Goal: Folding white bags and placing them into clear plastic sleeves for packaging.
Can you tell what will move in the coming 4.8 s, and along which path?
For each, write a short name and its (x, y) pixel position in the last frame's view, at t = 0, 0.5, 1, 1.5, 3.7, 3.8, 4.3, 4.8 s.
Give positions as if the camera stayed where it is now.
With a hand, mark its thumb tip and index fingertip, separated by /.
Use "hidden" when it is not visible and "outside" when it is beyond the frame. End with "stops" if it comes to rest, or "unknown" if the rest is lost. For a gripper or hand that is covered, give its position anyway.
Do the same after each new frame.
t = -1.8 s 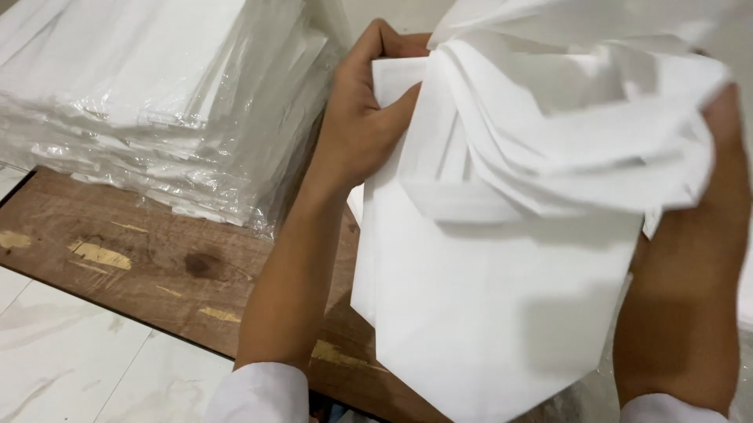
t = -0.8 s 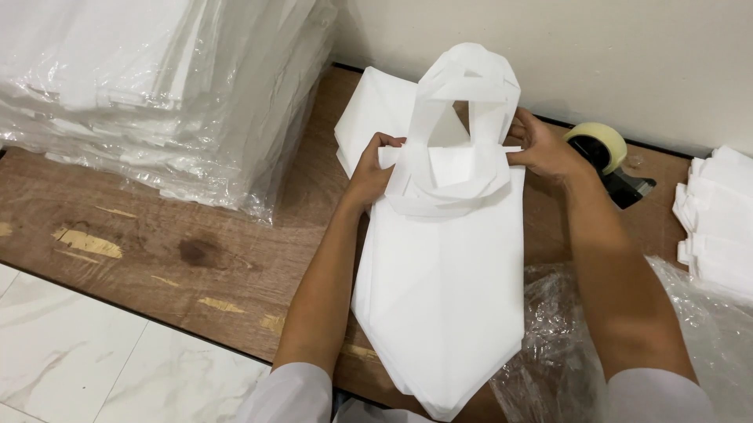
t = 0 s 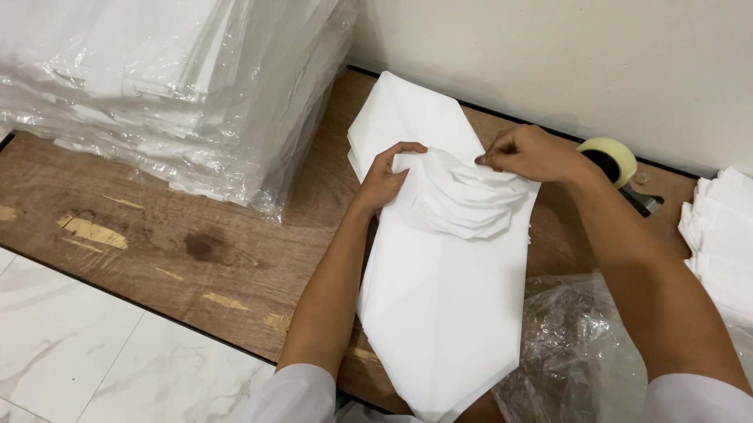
stack of white fabric bags: (447, 282) (445, 284) (469, 297) (482, 316) (550, 193) (509, 170) (449, 172) (432, 180)
left hand: (419, 169)/(424, 148) (419, 169)/(427, 151) (466, 165)/(435, 129) (476, 220)/(458, 170) (437, 221)/(425, 198) (436, 221)/(424, 205) (422, 205)/(416, 189) (384, 196)/(386, 200)
right hand: (487, 149)/(492, 168) (468, 196)/(466, 154) (491, 211)/(515, 176) (510, 232)/(548, 205) (516, 42)/(533, 19) (459, 67)/(445, 46) (358, 112)/(359, 95) (437, 96)/(458, 81)

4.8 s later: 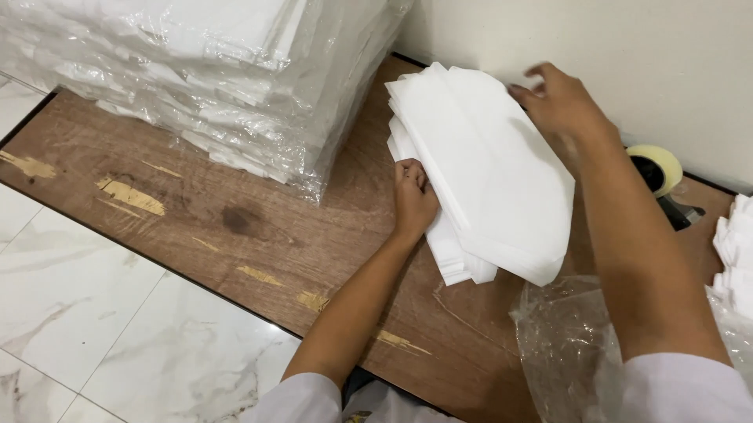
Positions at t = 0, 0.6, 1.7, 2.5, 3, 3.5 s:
stack of white fabric bags: (488, 170) (486, 174) (499, 182) stops
clear plastic sleeve: (582, 352) (582, 352) (582, 352) outside outside (722, 365)
left hand: (425, 184)/(428, 188) (444, 177)/(413, 159) (501, 201)/(502, 186) (686, 344)/(691, 321) (681, 255)/(679, 258) (596, 157)/(618, 154)
right hand: (501, 86)/(519, 73) (541, 177)/(549, 162) (613, 223)/(618, 192) outside outside outside/(735, 327)

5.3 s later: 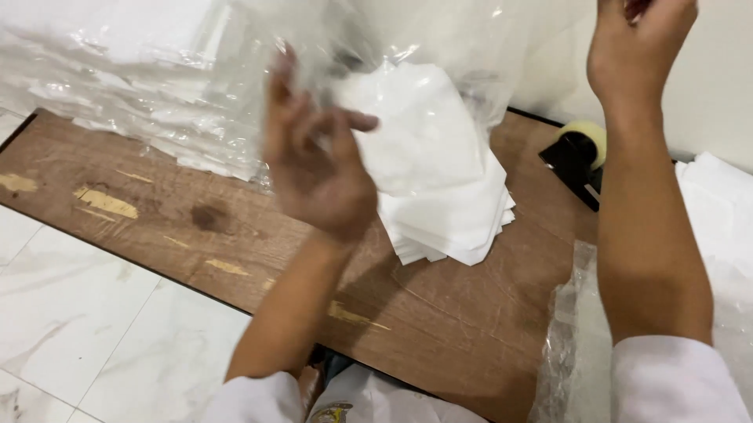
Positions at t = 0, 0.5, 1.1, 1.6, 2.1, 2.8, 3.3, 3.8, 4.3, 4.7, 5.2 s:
stack of white fabric bags: (424, 165) (424, 165) (424, 165) (424, 165) (424, 165) (429, 160) (426, 169) (431, 178) (482, 176) (501, 171) (501, 181)
clear plastic sleeve: (406, 82) (443, 144) (430, 134) (361, 157) (305, 166) stops
left hand: (341, 111)/(315, 97) (470, 238)/(483, 226) (438, 224)/(465, 184) (427, 236)/(403, 202) (442, 255)/(422, 261) (397, 179)/(377, 164) (385, 176)/(355, 157) (394, 166)/(373, 171) (471, 159)/(436, 162) (534, 145)/(508, 171) (465, 245)/(457, 220)

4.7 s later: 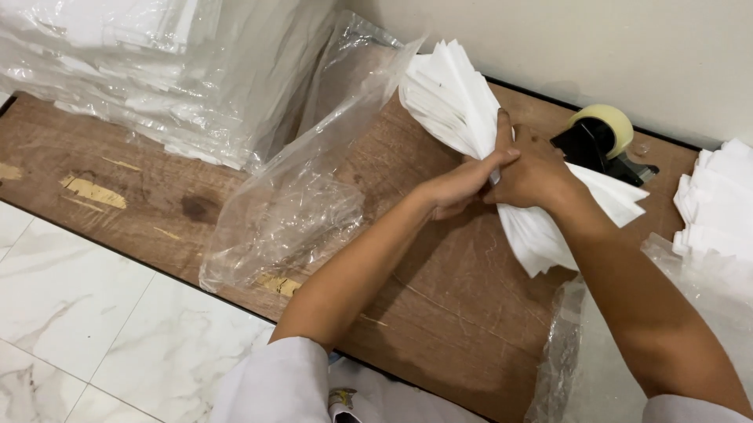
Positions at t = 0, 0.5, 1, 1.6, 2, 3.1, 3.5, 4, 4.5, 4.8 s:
stack of white fabric bags: (506, 165) (506, 173) (517, 173) (529, 141) (520, 147) (596, 189) (630, 208) (618, 222) (511, 120) (533, 141)
clear plastic sleeve: (308, 170) (308, 170) (329, 167) (378, 124) (378, 124) (417, 106) (417, 112) (422, 98) (549, 148) (557, 149)
left hand: (544, 140)/(514, 164) (464, 245)/(457, 215) (378, 217)/(377, 190) (491, 157)/(491, 140) (488, 161)/(484, 144) (456, 81)/(488, 85) (461, 118)/(465, 110) (506, 121)/(508, 134) (644, 351)/(670, 331) (533, 220)/(488, 174)
right hand: (471, 202)/(502, 118) (496, 196)/(489, 126) (510, 188)/(499, 122) (517, 166)/(505, 96) (504, 161)/(503, 94) unknown

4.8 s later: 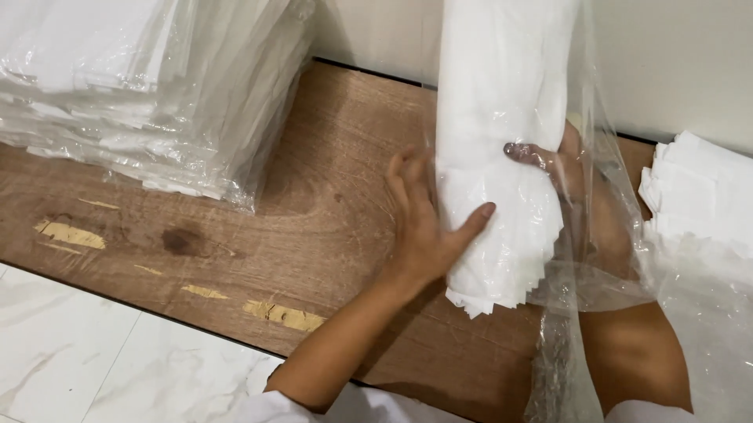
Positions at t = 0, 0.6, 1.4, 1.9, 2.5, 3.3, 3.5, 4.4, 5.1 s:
stack of white fabric bags: (500, 147) (404, 161) (400, 160) (398, 163) (399, 165) (393, 154) (392, 160) (390, 160) (404, 167)
clear plastic sleeve: (524, 153) (414, 161) (404, 168) (404, 172) (404, 171) (397, 163) (397, 167) (394, 167) (405, 175)
left hand: (505, 223)/(460, 182) (462, 249)/(436, 228) (367, 278)/(341, 258) (381, 283)/(381, 270) (406, 302)/(411, 292) (417, 299)/(410, 270) (399, 298)/(399, 289) (361, 233)/(327, 219) (471, 277)/(471, 262)
right hand: (556, 205)/(506, 160) (403, 107)/(437, 79) (472, 282)/(478, 264) (450, 298)/(441, 277) (463, 292)/(454, 275) (456, 292)/(455, 260) (464, 294)/(463, 284) (455, 271)/(447, 248) (433, 312)/(431, 293)

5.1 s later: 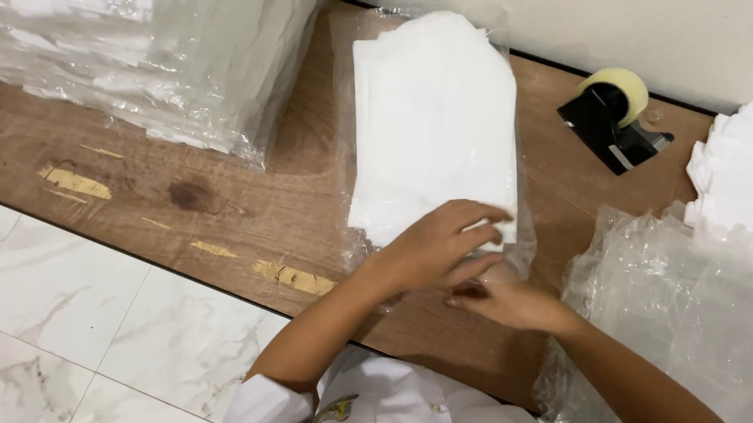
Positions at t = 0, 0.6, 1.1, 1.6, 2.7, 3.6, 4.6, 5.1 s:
stack of white fabric bags: (435, 132) (430, 138) (428, 130) (425, 133) (433, 138) (436, 132) (445, 134) (439, 150)
clear plastic sleeve: (435, 141) (432, 146) (432, 141) (428, 144) (436, 149) (441, 151) (449, 157) (443, 170)
left hand: (502, 260)/(503, 244) (377, 254)/(352, 213) (398, 277)/(400, 263) (406, 273)/(414, 249) (413, 278)/(419, 270) (430, 284)/(434, 268) (423, 286)/(424, 280) (434, 318)/(428, 310)
right hand: (450, 289)/(448, 268) (462, 264)/(460, 244) (465, 253)/(465, 230) (471, 262)/(471, 244) (492, 275)/(480, 269) (493, 287)/(486, 283) (496, 308)/(503, 314) (512, 307)/(493, 304)

